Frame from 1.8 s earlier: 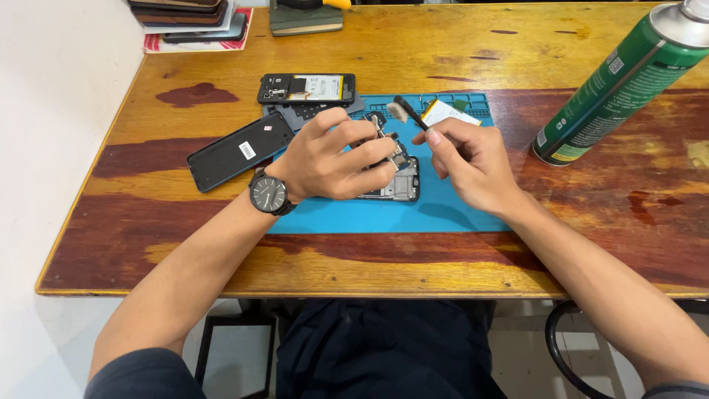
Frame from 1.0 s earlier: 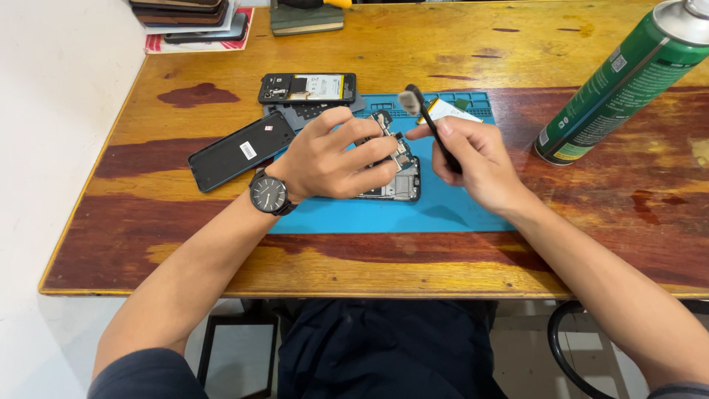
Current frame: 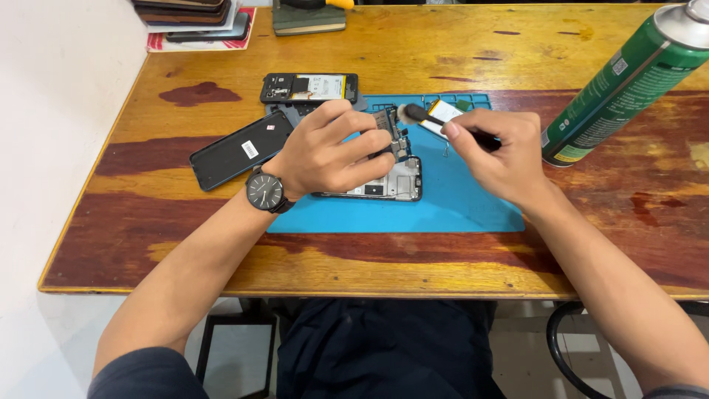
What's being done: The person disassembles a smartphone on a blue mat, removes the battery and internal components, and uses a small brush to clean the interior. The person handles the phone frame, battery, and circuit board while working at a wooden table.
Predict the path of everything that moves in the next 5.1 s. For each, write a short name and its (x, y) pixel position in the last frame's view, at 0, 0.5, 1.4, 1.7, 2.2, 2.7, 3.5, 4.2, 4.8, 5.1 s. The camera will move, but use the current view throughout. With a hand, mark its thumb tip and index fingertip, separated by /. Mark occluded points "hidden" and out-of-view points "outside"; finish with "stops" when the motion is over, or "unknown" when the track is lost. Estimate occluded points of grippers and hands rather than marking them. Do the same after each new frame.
small black brush: (446, 125) (429, 134) (418, 138) (418, 151) (446, 129) (437, 144) (434, 152) (420, 161) stops
phone circuit board: (387, 135) (382, 135) (371, 158) (377, 158) hidden hidden (361, 136) stops
left hand: (384, 145)/(383, 155) (377, 144)/(377, 148) (378, 147)/(375, 150) (377, 146)/(376, 149) (372, 133)/(371, 128) (387, 189)/(388, 175) (377, 190)/(378, 182) (371, 199)/(377, 184) (370, 201)/(378, 187) (375, 199)/(371, 176)
right hand: (448, 125)/(448, 125) (431, 139)/(438, 144) (424, 143)/(431, 156) (424, 155)/(434, 177) (446, 131)/(455, 134) (439, 148)/(452, 151) (436, 157)/(444, 160) (425, 167)/(429, 161) (422, 172)/(430, 166) (423, 172)/(432, 166)

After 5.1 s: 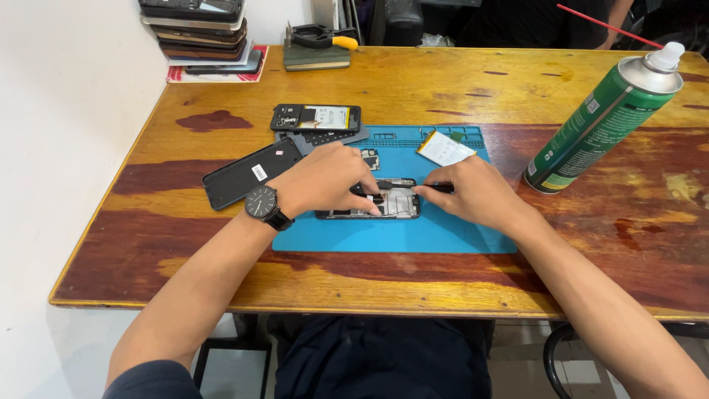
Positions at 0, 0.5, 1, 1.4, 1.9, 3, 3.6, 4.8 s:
left hand: (375, 216)/(371, 195) (375, 227)/(360, 206) (378, 225)/(373, 201) (379, 224)/(372, 201) (376, 221)/(369, 200) (373, 227)/(372, 211) stops
right hand: (419, 192)/(427, 188) (423, 191)/(429, 186) (426, 192)/(437, 191) (421, 200)/(433, 194) (421, 199)/(435, 195) (418, 200)/(434, 196) (421, 202)/(437, 199) (424, 187)/(444, 187)

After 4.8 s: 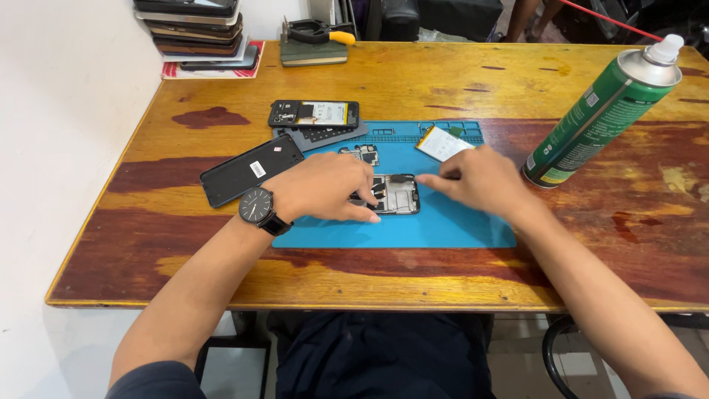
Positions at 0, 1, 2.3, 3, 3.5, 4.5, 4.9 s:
small black brush: (424, 178) (437, 182) (446, 198) (428, 201) (433, 194) (421, 194) (422, 198)
right hand: (422, 184)/(442, 183) (435, 189)/(460, 189) (444, 204)/(485, 206) (426, 208)/(462, 210) (433, 200)/(463, 198) (420, 202)/(451, 195) (422, 205)/(451, 200)

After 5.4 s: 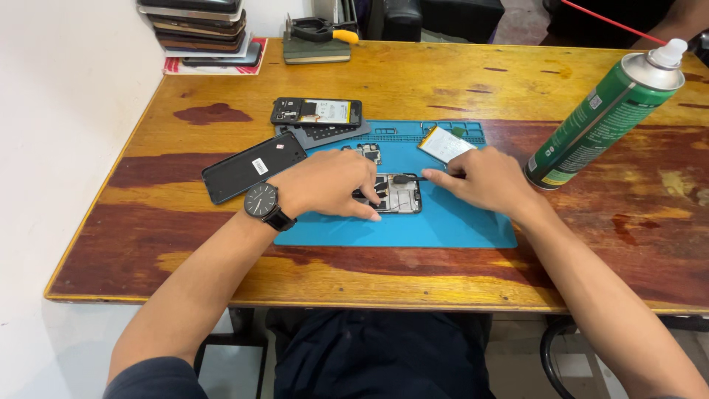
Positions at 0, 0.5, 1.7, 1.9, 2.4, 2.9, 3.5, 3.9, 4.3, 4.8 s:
small black brush: (429, 177) (429, 177) (439, 173) (438, 166) (441, 161) (440, 162) (438, 166) (431, 199) (412, 206) (409, 207)
left hand: (374, 222)/(372, 204) (373, 222)/(373, 206) (370, 223)/(362, 207) (367, 227)/(369, 166) (361, 218)/(348, 162) (363, 218)/(356, 170) (364, 232)/(355, 176) (358, 231)/(371, 177) stops
right hand: (428, 176)/(454, 184) (424, 180)/(451, 184) (441, 174)/(468, 176) (440, 165)/(463, 172) (443, 156)/(465, 167) (442, 160)/(462, 174) (440, 164)/(463, 174) (433, 203)/(463, 199) (416, 210)/(445, 200) (415, 209)/(445, 197)

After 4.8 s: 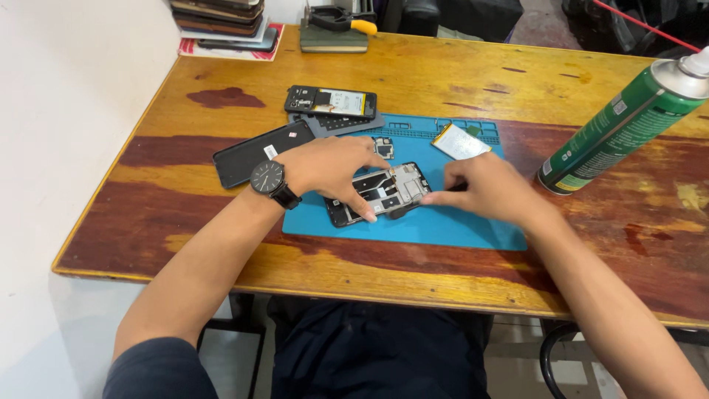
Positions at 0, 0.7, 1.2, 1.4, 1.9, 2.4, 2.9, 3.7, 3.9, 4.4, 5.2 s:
small black brush: (421, 203) (441, 193) (421, 206) (389, 216) (393, 213) (381, 217) (382, 207) (373, 209) (364, 220) (389, 215) (456, 156)
left hand: (367, 226)/(384, 166) (365, 226)/(383, 168) (348, 223)/(380, 173) (344, 222)/(387, 174) (335, 225)/(382, 173) (345, 215)/(379, 171) (343, 209)/(382, 171) (347, 202)/(380, 177) (347, 201)/(380, 175) (347, 201)/(369, 161) (377, 221)/(375, 177)
right hand: (427, 205)/(458, 195) (441, 196)/(472, 188) (423, 209)/(452, 196) (397, 222)/(424, 209) (397, 221)/(422, 205) (384, 223)/(420, 209) (382, 208)/(411, 193) (372, 218)/(403, 201) (366, 232)/(395, 209) (389, 219)/(415, 198) (460, 156)/(496, 146)

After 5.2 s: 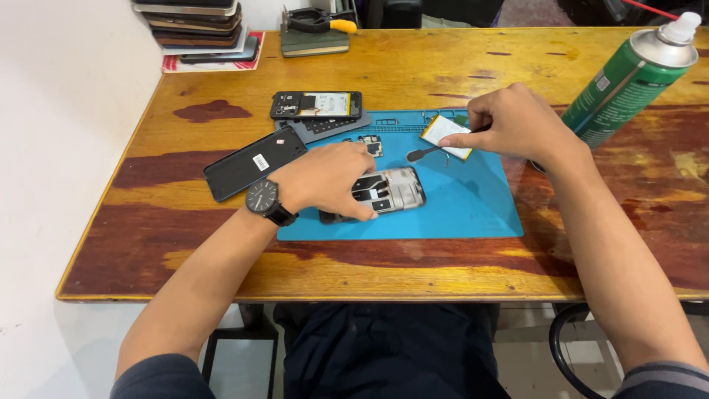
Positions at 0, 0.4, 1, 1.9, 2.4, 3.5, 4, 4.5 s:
small black brush: (442, 146) (445, 144) (448, 144) (445, 145) (438, 145) (435, 129) (437, 144) (435, 150)
phone circuit board: (366, 146) (366, 146) (366, 146) (373, 131) (383, 115) (451, 121) stops
phone frame with silver interior: (372, 194) (387, 200) (401, 191) (400, 192) (400, 192) (403, 189) (367, 181) (364, 183)
left hand: (368, 217)/(363, 173) (359, 221)/(354, 139) (364, 193)/(376, 143) (366, 144)/(367, 128) (369, 119)/(370, 116) (426, 239)/(395, 135) (334, 223)/(373, 140) (344, 234)/(383, 151)
right hand: (446, 146)/(481, 133) (449, 146)/(486, 135) (452, 143)/(485, 137) (447, 143)/(479, 138) (441, 137)/(470, 136) (437, 142)/(454, 121) (441, 145)/(474, 149) (436, 153)/(450, 139)

